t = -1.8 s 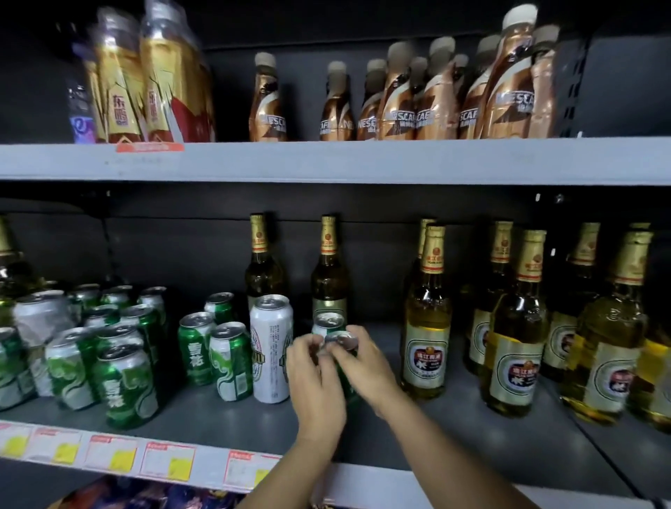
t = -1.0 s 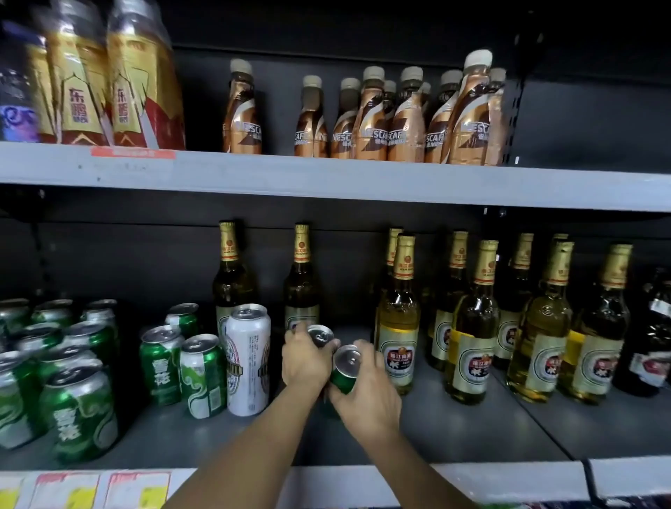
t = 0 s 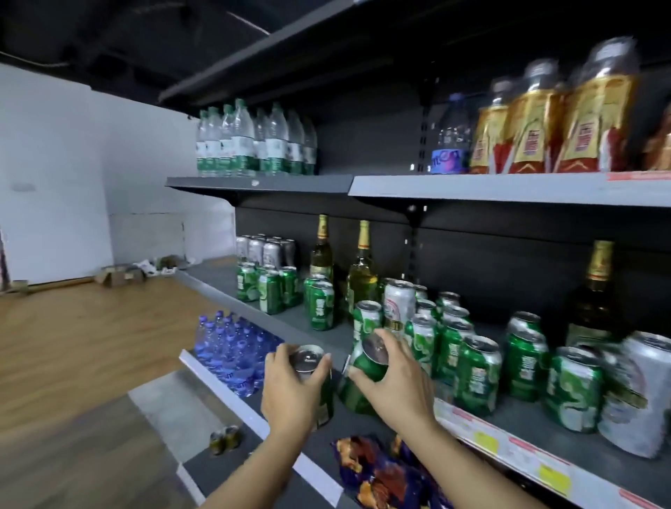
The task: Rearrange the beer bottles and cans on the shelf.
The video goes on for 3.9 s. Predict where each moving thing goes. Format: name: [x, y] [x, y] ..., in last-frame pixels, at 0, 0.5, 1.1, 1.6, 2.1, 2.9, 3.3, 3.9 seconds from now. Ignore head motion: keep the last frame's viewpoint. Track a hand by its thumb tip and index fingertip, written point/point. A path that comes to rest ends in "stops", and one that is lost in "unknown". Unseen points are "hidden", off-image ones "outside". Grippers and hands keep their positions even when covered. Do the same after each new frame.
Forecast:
green beer can: [366, 373] [297, 313] [287, 298] [294, 296] [294, 296] [294, 296] [294, 296] hidden
green beer can: [311, 383] [231, 314] [241, 275] [238, 273] [240, 271] [217, 259] hidden hidden
glass beer bottle with gold neck: [362, 275] [362, 275] [362, 275] [362, 275] [359, 276] [325, 241] [391, 283] outside
left hand: [327, 353]/[304, 352] [249, 298]/[233, 299] [255, 265]/[242, 266] [261, 268]/[250, 267] [261, 267]/[251, 266] [326, 270]/[321, 251] [405, 360]/[404, 314] outside
right hand: [345, 360]/[371, 321] [278, 304]/[297, 283] [276, 291]/[286, 272] [292, 254]/[303, 244] [352, 269]/[374, 261] [294, 238]/[323, 226] [357, 290]/[401, 238] outside

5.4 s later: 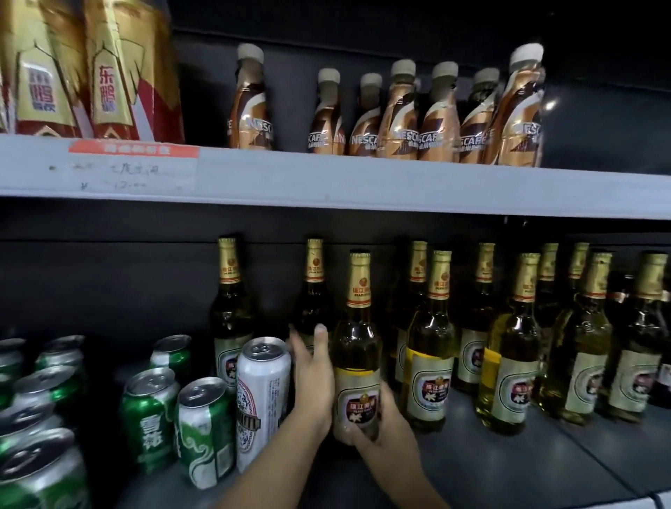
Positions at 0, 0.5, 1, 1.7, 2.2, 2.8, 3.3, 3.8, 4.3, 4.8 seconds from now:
glass beer bottle with gold neck: [313, 306] [317, 314] [334, 313] [334, 308] [334, 308] [334, 308] hidden hidden hidden hidden
tall white beer can: [261, 402] [261, 402] [261, 402] [261, 402] [268, 404] [269, 424] outside outside outside outside
green beer can: [207, 431] [207, 431] [207, 431] [207, 431] [216, 412] [186, 449] outside outside hidden outside
left hand: [320, 322]/[292, 319] [338, 337]/[309, 332] [357, 336]/[354, 343] [343, 363]/[338, 345] [232, 418]/[204, 353] [203, 457]/[180, 382] outside unknown
right hand: [336, 427]/[360, 370] [338, 424]/[367, 371] [336, 417]/[365, 365] [333, 419]/[358, 370] [229, 418]/[302, 356] [221, 434]/[296, 384] outside outside unknown

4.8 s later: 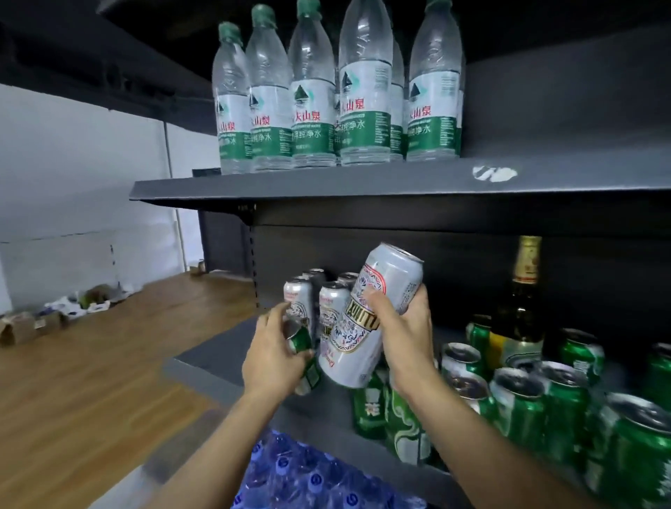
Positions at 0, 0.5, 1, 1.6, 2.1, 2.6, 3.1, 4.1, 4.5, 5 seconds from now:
tall white beer can: [370, 315] [362, 277] [284, 274] [282, 329] [293, 331] stops
green beer can: [300, 355] [342, 369] [332, 354] stops
glass beer bottle with gold neck: [518, 320] [518, 320] [518, 320] [518, 320] [518, 320] [518, 320] [518, 320] [518, 320] [523, 323] [660, 306]
left hand: [312, 349]/[291, 301] [354, 366]/[342, 316] [249, 293]/[281, 293] [263, 349]/[271, 324] [270, 361]/[280, 332] [267, 353]/[283, 333] [276, 351]/[288, 325] [521, 345]/[523, 316] [532, 353]/[528, 326] [620, 339]/[655, 267]
right hand: [360, 294]/[380, 281] [340, 255]/[371, 245] [246, 274]/[288, 249] [240, 331]/[287, 304] [256, 341]/[288, 311] [261, 340]/[284, 313] [312, 334]/[329, 313] [517, 297]/[553, 297] [497, 314]/[525, 307] [597, 318]/[664, 283]

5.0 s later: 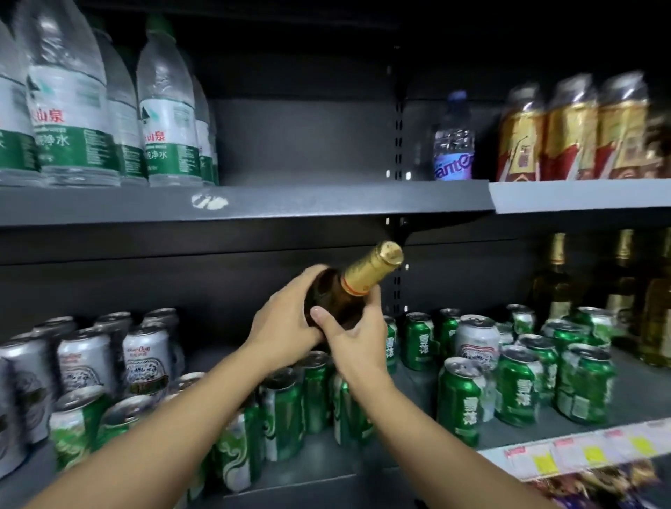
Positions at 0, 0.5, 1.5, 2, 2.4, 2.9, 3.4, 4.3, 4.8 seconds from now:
glass beer bottle with gold neck: [341, 294] [587, 296] outside [667, 315] [663, 318] outside [654, 312] [617, 315] [612, 315]
green beer can: [593, 327] [593, 327] [593, 327] [593, 327] [599, 336] [612, 357] [617, 372] [609, 362] [609, 362]
glass beer bottle with gold neck: [554, 285] [554, 285] [554, 285] [554, 285] [554, 285] [554, 285] [554, 285] [567, 291] [575, 288]
left hand: [326, 323]/[335, 267] [584, 335]/[577, 261] outside/[663, 304] outside/[665, 310] [596, 329]/[591, 292] [624, 340]/[598, 318] [651, 366]/[604, 334] [582, 294]/[547, 270] [588, 288]/[555, 268]
right hand: [308, 311]/[340, 278] [567, 311]/[611, 259] outside [651, 323]/[666, 295] [648, 322]/[665, 294] [666, 314]/outside [643, 310]/[657, 292] [625, 363]/[626, 333] [623, 364]/[623, 333]

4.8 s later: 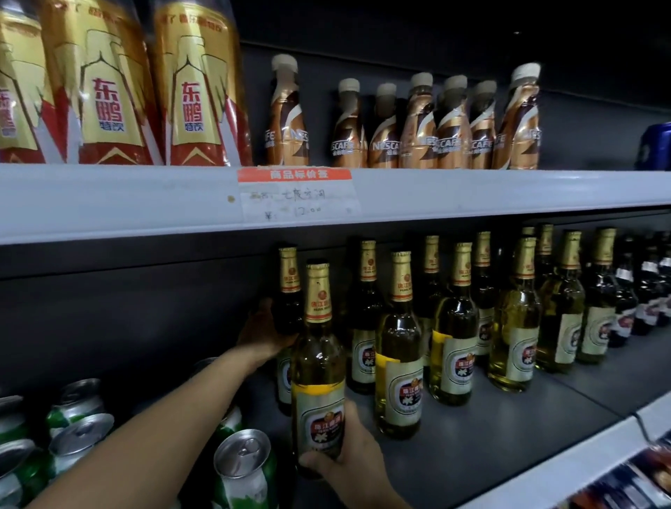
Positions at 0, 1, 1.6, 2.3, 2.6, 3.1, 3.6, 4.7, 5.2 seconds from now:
left hand: [303, 330]/[280, 298] [184, 367]/[187, 353] outside outside unknown
right hand: [299, 462]/[323, 403] [277, 429]/[286, 393] outside outside unknown

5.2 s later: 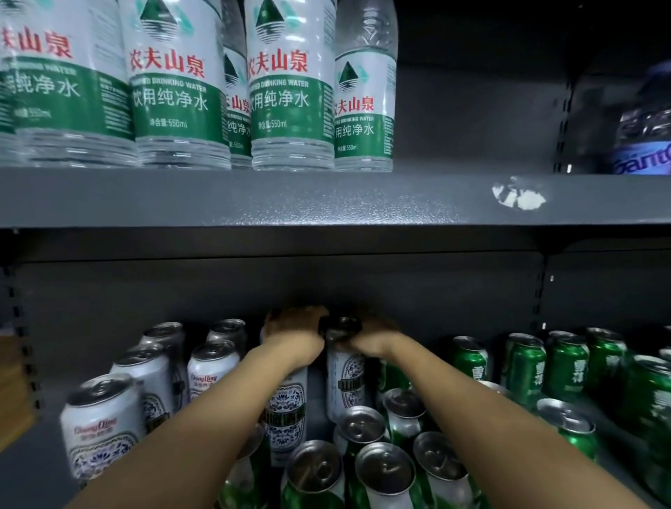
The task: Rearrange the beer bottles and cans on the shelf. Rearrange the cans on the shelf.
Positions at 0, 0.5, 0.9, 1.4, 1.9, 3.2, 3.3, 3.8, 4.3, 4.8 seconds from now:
tall white beer can: [105, 436] [105, 436] [115, 454] [166, 314] [357, 338] [355, 376] stops
tall white beer can: [346, 369] [337, 344] stops
green beer can: [392, 375] [392, 375] [392, 375] [392, 375] [392, 375] [392, 375] [392, 375] [406, 380] [429, 378] [426, 376]
green beer can: [469, 360] [469, 360] [469, 360] [469, 360] [469, 360] [469, 360] [469, 360] [471, 370] [468, 372] [482, 370]
left hand: [322, 323]/[330, 305] [226, 304]/[213, 289] [139, 416]/[79, 377] [203, 301]/[114, 246] [380, 321]/[352, 276] [398, 330]/[390, 302] [413, 338]/[410, 310] [418, 366]/[401, 343] [439, 366]/[424, 329] [435, 365]/[423, 327]
right hand: [327, 342]/[336, 325] [322, 311]/[350, 289] [287, 314]/[291, 300] [255, 335]/[280, 247] [352, 349]/[366, 295] [496, 322]/[482, 310] [503, 329]/[483, 317] [467, 356]/[465, 336] [467, 360]/[457, 329] [478, 352]/[471, 326]

